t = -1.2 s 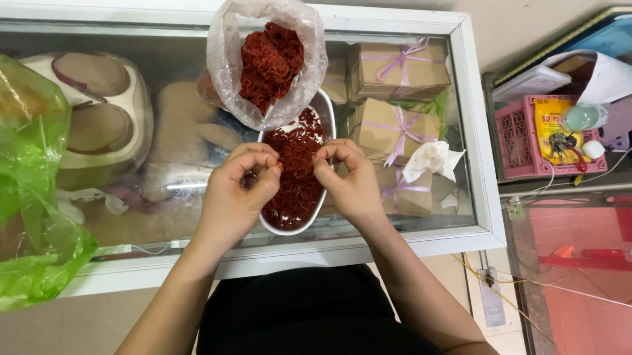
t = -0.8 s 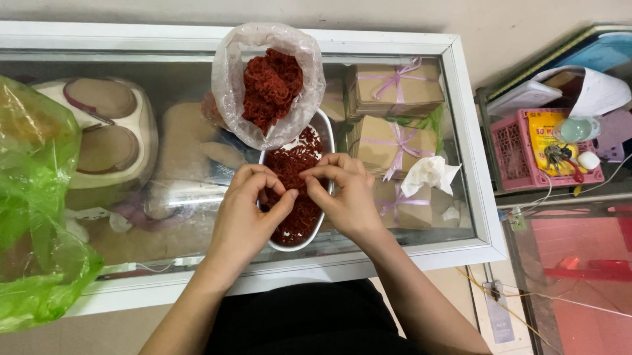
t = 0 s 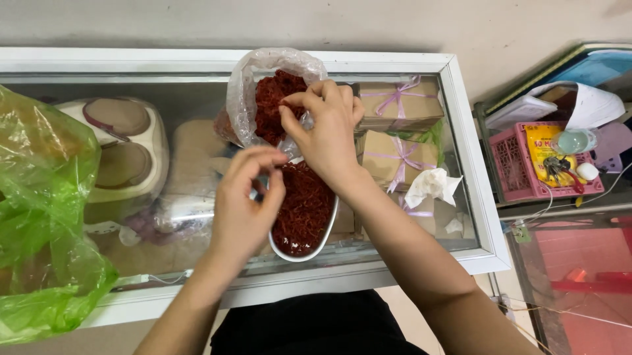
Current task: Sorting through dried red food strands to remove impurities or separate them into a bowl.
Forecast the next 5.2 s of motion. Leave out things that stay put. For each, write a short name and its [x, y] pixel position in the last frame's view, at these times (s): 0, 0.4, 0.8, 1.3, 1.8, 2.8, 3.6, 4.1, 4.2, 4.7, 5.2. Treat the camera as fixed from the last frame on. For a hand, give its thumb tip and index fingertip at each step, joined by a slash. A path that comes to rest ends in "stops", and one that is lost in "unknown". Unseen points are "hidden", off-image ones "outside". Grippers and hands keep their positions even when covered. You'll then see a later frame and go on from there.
pinch of dried red strands: [281, 104] [293, 150] [302, 174] [303, 183] [306, 187] [306, 185] hidden hidden hidden hidden hidden
pinch of dried red strands: hidden hidden hidden hidden hidden hidden [284, 115] [288, 112] [283, 112] [306, 113] [327, 162]
left hand: [279, 175]/[284, 159] [292, 161]/[288, 138] [293, 180]/[296, 170] [299, 189]/[298, 185] [304, 194]/[303, 191] [304, 203]/[292, 202] [285, 145]/[272, 115] [285, 133]/[271, 118] [287, 133]/[272, 118] [280, 133]/[265, 118] [304, 187]/[303, 181]
right hand: [283, 113]/[288, 102] [302, 153]/[300, 150] [313, 183]/[306, 174] [311, 193]/[311, 178] [312, 198]/[313, 186] [312, 189]/[313, 179] [293, 119]/[296, 112] [296, 117]/[298, 111] [293, 117]/[295, 111] [315, 114]/[308, 115] [336, 163]/[323, 165]

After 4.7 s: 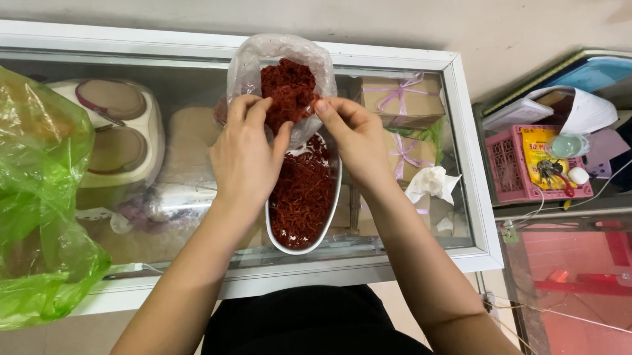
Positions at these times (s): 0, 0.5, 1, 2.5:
pinch of dried red strands: [313, 104] [331, 154] [330, 169] [338, 174]
left hand: [286, 123]/[271, 107] [307, 179]/[307, 173] [304, 186]/[301, 197] [313, 198]/[306, 195]
right hand: [322, 105]/[314, 106] [340, 156]/[327, 158] [339, 170]/[327, 174] [346, 176]/[336, 174]

